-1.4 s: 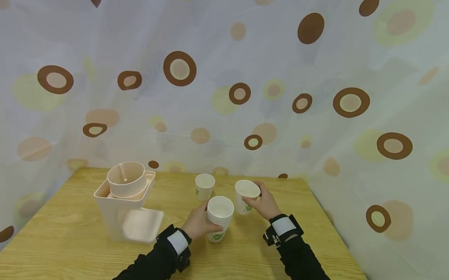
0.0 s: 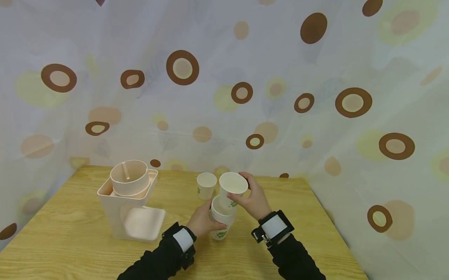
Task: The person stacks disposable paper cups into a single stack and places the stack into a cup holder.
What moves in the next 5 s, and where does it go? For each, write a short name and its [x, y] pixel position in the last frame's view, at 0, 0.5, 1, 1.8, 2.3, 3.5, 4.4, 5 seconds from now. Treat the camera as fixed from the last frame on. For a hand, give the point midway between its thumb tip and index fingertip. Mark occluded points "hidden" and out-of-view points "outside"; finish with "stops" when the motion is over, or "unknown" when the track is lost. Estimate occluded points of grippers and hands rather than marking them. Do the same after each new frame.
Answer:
white paper cup with green logo: [232, 191] [226, 196] [225, 202] [224, 205] [224, 206] hidden hidden hidden
right hand: [239, 181] [231, 187] [230, 193] [229, 199] [229, 199] [228, 206] stops

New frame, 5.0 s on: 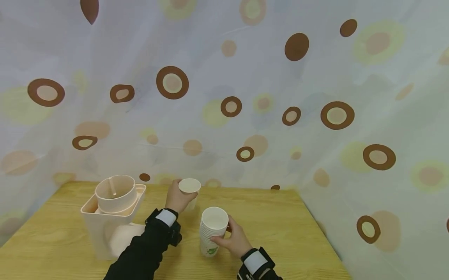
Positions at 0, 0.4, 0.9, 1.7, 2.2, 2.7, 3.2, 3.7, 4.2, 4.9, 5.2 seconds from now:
white paper cup with green logo: [189, 194] [196, 187] [208, 190] [212, 205] [213, 206] [214, 209] [213, 212] [212, 213] stops
left hand: [197, 185] [203, 178] [216, 182] [219, 194] [220, 196] [222, 200] [219, 204] [219, 206] stops

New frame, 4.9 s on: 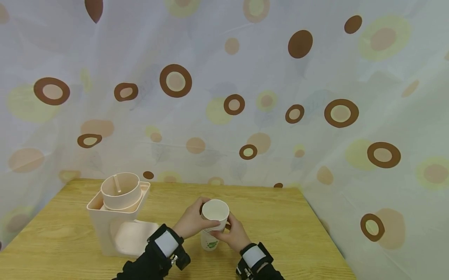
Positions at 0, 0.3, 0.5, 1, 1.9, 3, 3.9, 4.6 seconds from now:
stack of white paper cups: [212, 230] [212, 230] [212, 230] [213, 227] [207, 221] [158, 190] [115, 164] [108, 160]
left hand: [222, 209] [221, 207] [220, 207] [216, 212] [215, 216] [167, 187] [128, 165] [119, 158]
right hand: [220, 215] [220, 215] [220, 215] [221, 215] [223, 211] [211, 225] [208, 227] [209, 228]

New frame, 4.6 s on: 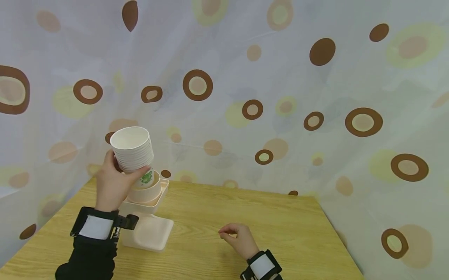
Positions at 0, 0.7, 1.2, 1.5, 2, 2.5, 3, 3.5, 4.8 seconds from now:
stack of white paper cups: [135, 157] [138, 162] [140, 165] [142, 166] [142, 170] [140, 168] [142, 170] [142, 172] [144, 175]
left hand: [145, 156] [147, 162] [149, 167] [150, 170] [151, 174] [148, 163] [151, 168] [151, 170] [151, 172]

